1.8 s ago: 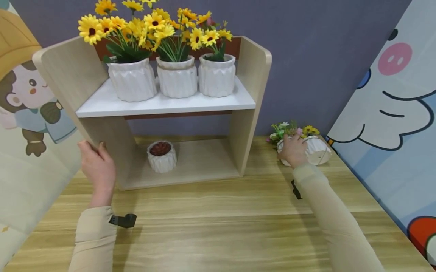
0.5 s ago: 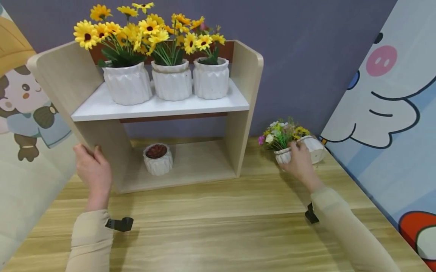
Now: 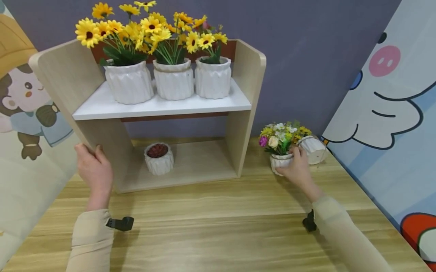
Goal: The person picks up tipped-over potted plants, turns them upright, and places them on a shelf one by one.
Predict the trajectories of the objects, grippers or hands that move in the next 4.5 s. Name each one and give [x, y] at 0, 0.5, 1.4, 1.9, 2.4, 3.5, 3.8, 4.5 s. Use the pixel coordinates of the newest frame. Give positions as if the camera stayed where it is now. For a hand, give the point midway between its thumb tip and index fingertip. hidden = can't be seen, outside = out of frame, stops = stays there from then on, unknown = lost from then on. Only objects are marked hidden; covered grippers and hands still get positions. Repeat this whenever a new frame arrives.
white pot with multicolored flowers: [281, 153] [287, 157] [289, 158] [289, 159] [287, 162] [272, 180] [265, 183] [238, 186]
right hand: [286, 161] [295, 163] [296, 164] [295, 160] [293, 161] [275, 184] [268, 188] [240, 189]

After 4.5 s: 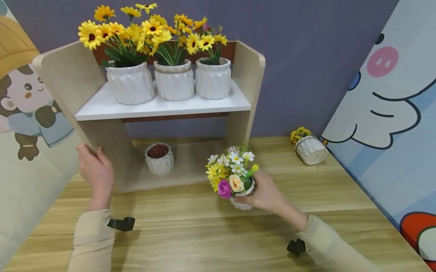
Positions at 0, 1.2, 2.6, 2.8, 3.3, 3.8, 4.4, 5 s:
white pot with multicolored flowers: [238, 186] [206, 166] [182, 152] stops
right hand: [240, 189] [206, 168] [184, 151] [183, 151] [182, 148] [182, 149] [186, 158] [200, 167]

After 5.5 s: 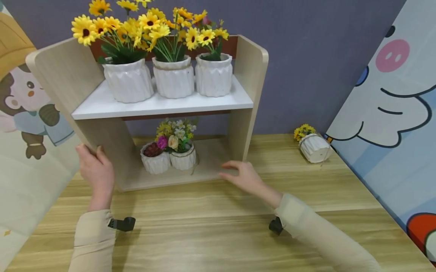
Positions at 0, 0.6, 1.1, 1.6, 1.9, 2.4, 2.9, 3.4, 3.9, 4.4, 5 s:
right hand: [222, 171] [257, 168] [285, 150] [300, 139] [304, 138] [306, 142] [306, 143] [311, 146] [317, 147] [317, 149] [315, 153]

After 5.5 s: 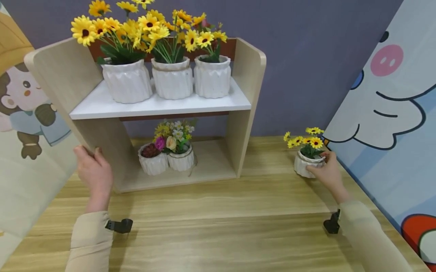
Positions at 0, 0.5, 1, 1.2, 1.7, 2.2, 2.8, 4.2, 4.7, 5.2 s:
white pot with small yellow sunflowers: [309, 156] [312, 160] [311, 160] [310, 160] [310, 163] [301, 168] [289, 174] [255, 189] [241, 190] [222, 181]
right hand: [319, 160] [323, 161] [317, 157] [316, 156] [318, 159] [311, 165] [295, 173] [257, 187] [242, 190] [225, 179]

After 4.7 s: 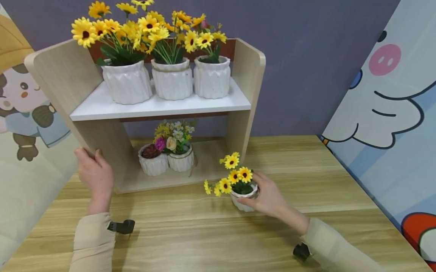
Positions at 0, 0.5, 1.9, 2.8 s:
white pot with small yellow sunflowers: [241, 190] [223, 181] [211, 156] [211, 147]
right hand: [243, 190] [226, 179] [213, 154] [213, 145]

